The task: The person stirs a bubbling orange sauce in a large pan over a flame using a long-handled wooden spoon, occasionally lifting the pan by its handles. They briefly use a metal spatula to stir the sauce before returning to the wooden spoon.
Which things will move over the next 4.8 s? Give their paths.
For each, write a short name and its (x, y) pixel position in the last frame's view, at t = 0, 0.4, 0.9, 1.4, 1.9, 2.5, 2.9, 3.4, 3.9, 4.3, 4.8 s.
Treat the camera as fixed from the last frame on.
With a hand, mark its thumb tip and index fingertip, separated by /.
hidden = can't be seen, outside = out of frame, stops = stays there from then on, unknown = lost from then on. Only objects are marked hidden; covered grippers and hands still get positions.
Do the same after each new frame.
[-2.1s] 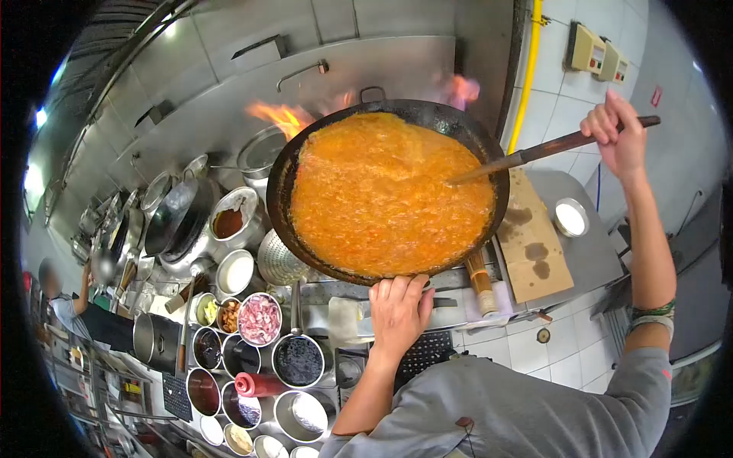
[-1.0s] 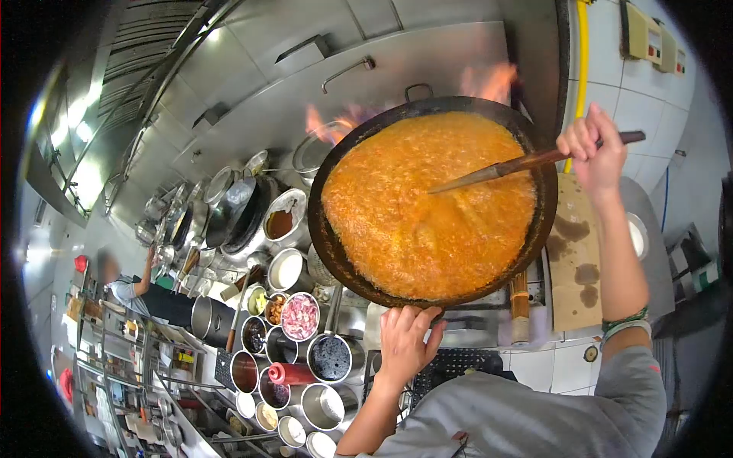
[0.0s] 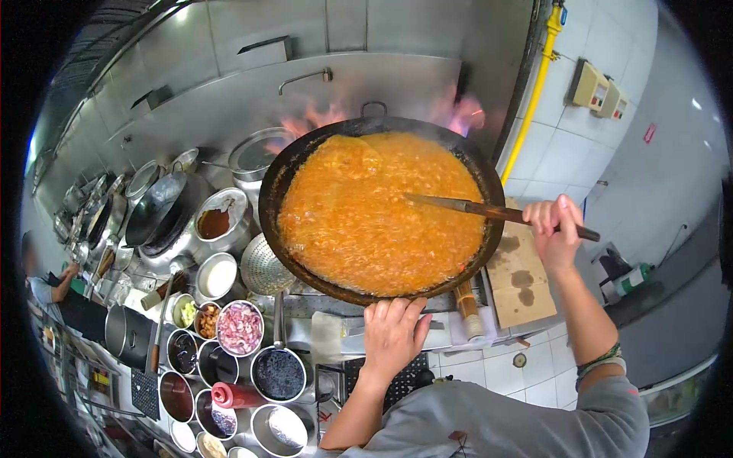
long metal spatula with wooden handle: (470, 207) (526, 201) (552, 187) (499, 178) (442, 196) (489, 217) (544, 218) (515, 213) (462, 199) (442, 189) (462, 191)
right hand: (565, 196)/(556, 224) (629, 160)/(628, 190) (641, 122)/(644, 145) (573, 161)/(566, 180) (488, 228)/(484, 243) (583, 213)/(574, 238) (658, 184)/(653, 214) (618, 187)/(617, 206) (548, 206)/(539, 225) (499, 212)/(493, 229) (519, 204)/(513, 224)

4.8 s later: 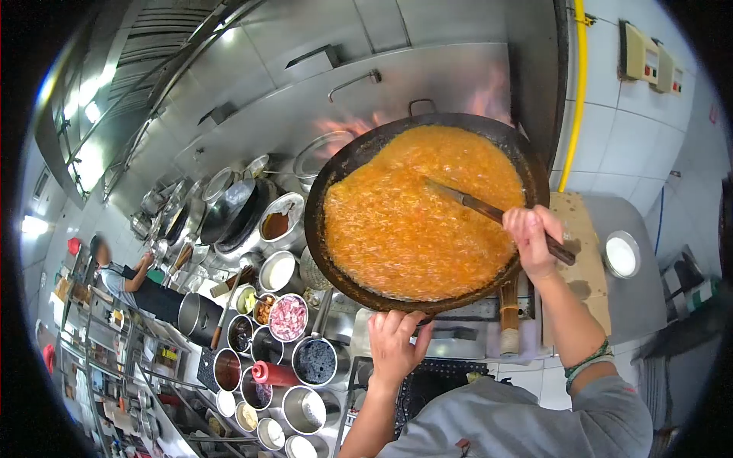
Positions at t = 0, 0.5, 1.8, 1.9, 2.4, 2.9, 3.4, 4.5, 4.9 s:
long metal spatula with wooden handle: (465, 199) (538, 220) (492, 214) (475, 209) (441, 187) (488, 215) (560, 237) (529, 215) (469, 200)
right hand: (533, 213)/(531, 236) (645, 217)/(638, 241) (605, 207)/(596, 232) (582, 207)/(572, 232) (508, 207)/(503, 228) (577, 225)/(569, 248) (675, 233)/(668, 256) (631, 202)/(622, 230) (518, 218)/(512, 239)

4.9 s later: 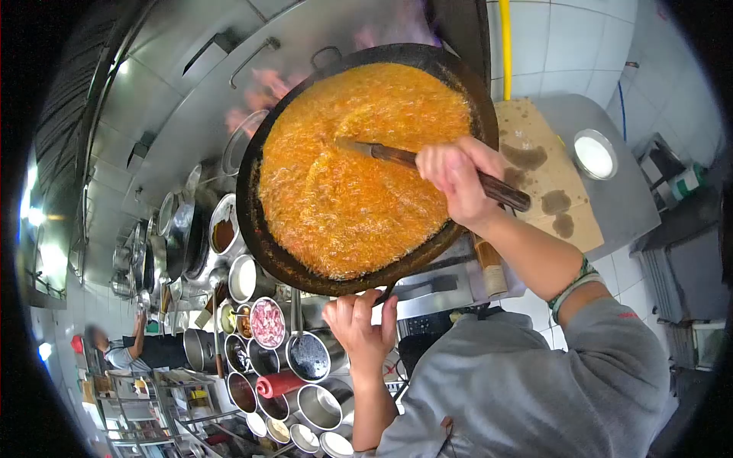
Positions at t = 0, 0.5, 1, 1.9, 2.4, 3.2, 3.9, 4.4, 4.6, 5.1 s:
long metal spatula with wooden handle: (376, 150) (376, 136) (440, 145) (525, 185) (395, 202) (403, 152) (494, 176) (576, 208) (560, 201) (375, 173)
left hand: (393, 297)/(375, 290) (393, 301)/(375, 295) (392, 301)/(373, 294) (392, 325)/(372, 308) (393, 312)/(374, 297) (395, 310)/(374, 298) unknown
right hand: (449, 153)/(451, 180) (469, 94)/(474, 129) (581, 78)/(585, 116) unknown

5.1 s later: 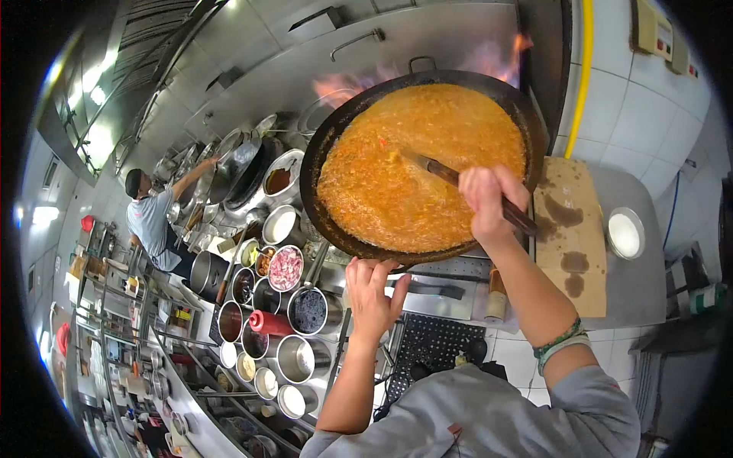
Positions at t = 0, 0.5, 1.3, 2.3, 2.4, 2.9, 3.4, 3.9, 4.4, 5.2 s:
long metal spatula with wooden handle: (431, 165) (448, 189) (498, 230) (441, 123) (444, 104) (532, 56) (522, 95) (480, 115) (468, 144) (510, 207)
right hand: (484, 175)/(477, 195) (529, 213)/(522, 239) unknown

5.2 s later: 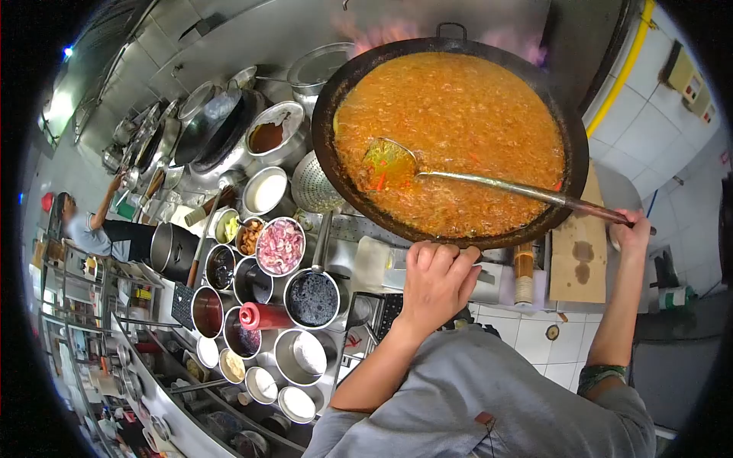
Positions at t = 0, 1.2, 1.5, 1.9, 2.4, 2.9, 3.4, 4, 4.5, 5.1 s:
long metal spatula with wooden handle: (538, 194) (543, 200) (566, 197) (605, 196) (535, 140) (535, 113) (596, 126) (549, 149) hidden hidden
left hand: (475, 270)/(477, 251) (474, 268)/(477, 251) (475, 268)/(477, 252) (475, 270)/(478, 252) (475, 269)/(477, 252) (476, 271)/(477, 254) (474, 274)/(476, 256) (483, 272)/(468, 261) (499, 254)/(481, 245) (495, 236)/(480, 218)
right hand: (638, 210)/(636, 218) (646, 214)/(645, 228) (688, 213)/(681, 232) unknown

